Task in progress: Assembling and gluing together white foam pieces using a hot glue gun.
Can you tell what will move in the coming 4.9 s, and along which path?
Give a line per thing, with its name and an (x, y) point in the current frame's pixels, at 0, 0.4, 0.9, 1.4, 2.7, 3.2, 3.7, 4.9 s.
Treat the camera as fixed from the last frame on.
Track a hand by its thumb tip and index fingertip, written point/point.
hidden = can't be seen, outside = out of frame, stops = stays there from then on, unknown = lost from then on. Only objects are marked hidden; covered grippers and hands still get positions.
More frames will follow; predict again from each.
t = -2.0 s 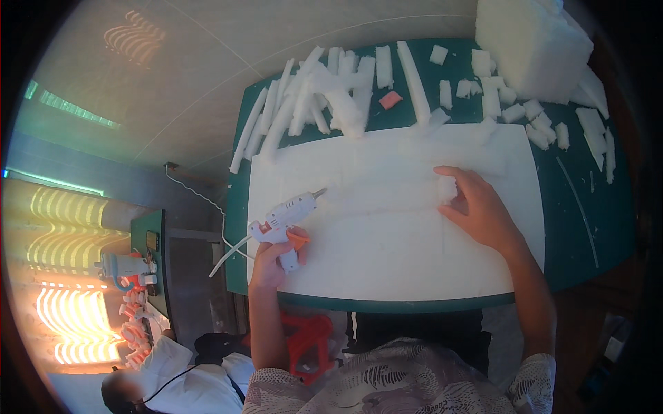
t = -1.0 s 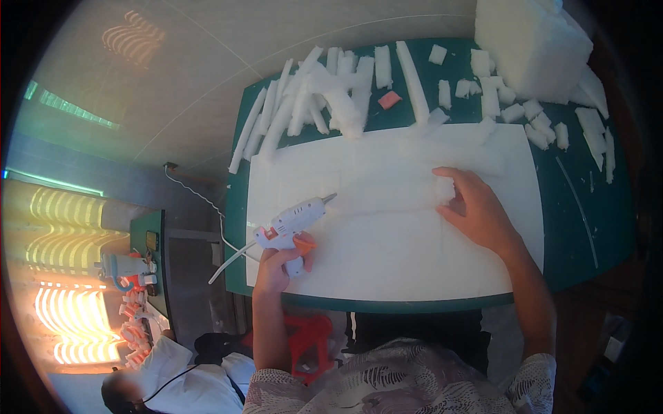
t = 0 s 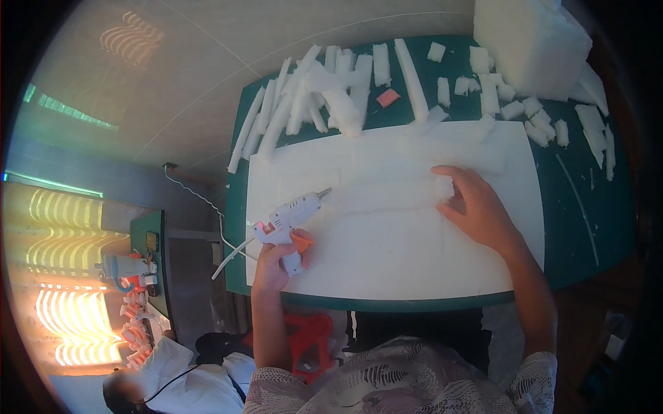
left hand: (291, 248)/(302, 233) (290, 248)/(299, 230) (285, 246)/(299, 232) (279, 242)/(296, 233) (282, 243)/(287, 221) (288, 249)/(297, 228) (287, 252)/(294, 230) (282, 243)/(295, 231)

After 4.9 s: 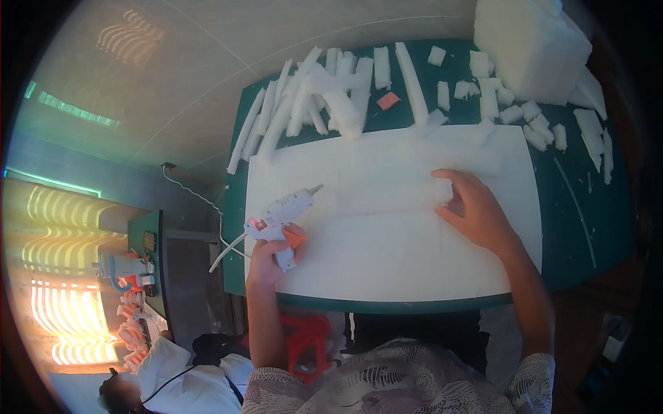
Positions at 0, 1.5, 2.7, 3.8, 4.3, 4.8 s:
wide white foam strip: (451, 160) (451, 160) (455, 136) (365, 194) (368, 191) (369, 188)
right hand: (440, 211)/(438, 177) (510, 165)/(502, 144) (480, 154)/(470, 123) (410, 192)/(389, 177) (408, 191)/(372, 182) (394, 194)/(353, 179)

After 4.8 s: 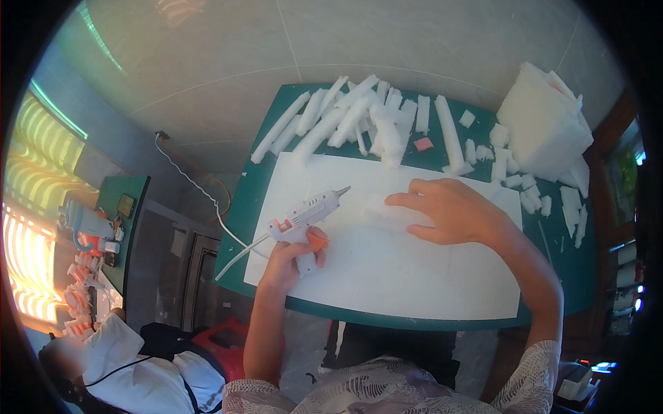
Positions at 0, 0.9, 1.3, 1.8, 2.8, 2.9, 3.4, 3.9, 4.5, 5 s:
white hot glue gun: (305, 218) (305, 221) (298, 217) (290, 214) (318, 148) (320, 140) (325, 161) (332, 159) stops
wide white foam strip: (420, 210) (420, 212) (418, 211) (417, 218) (415, 223) (416, 224) (414, 218) stops
left hand: (309, 248)/(320, 237) (311, 253)/(319, 235) (308, 247)/(313, 231) (297, 243)/(304, 225) (321, 169)/(322, 152) (324, 164)/(325, 146) (323, 179)/(324, 168) (333, 177)/(329, 173) stops
right hand: (424, 221)/(390, 201) (415, 221)/(376, 199) (413, 220)/(376, 199) (411, 226)/(374, 207) (406, 225)/(369, 212) stops

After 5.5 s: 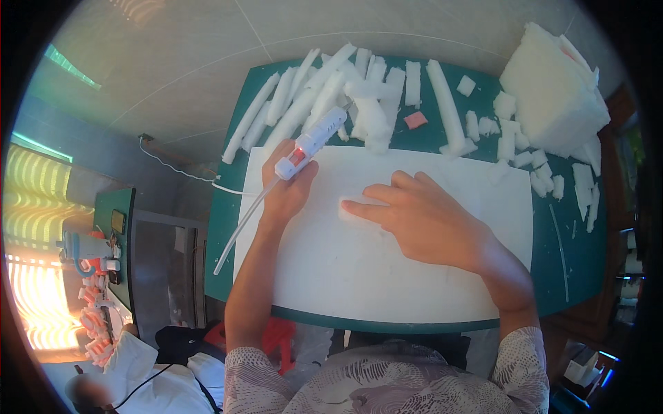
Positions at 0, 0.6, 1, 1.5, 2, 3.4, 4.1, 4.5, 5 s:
white hot glue gun: (310, 144) (312, 143) (313, 143) (313, 144) (313, 144) (288, 140) (256, 210) (346, 271) (370, 271)
wide white foam strip: (404, 213) (405, 213) (405, 213) (406, 214) (408, 214) (398, 190) (406, 195) (407, 204) (407, 207)
white foam base with end blocks: hidden hidden hidden hidden hidden (397, 212) (404, 219) (404, 226) (403, 228)
left hand: (312, 165)/(305, 161) (311, 164)/(305, 162) (312, 166)/(307, 161) (312, 167)/(307, 163) (313, 167)/(312, 154) (293, 163)/(291, 143) (272, 231)/(270, 211) (346, 287)/(349, 272) (368, 281)/(371, 268)
right hand: (398, 221)/(354, 207) (399, 224)/(355, 208) (399, 223)/(357, 207) (402, 220)/(353, 210) (397, 217)/(353, 209) (446, 220)/(461, 168) (457, 216)/(453, 178) (468, 209)/(453, 186) (465, 221)/(448, 187)

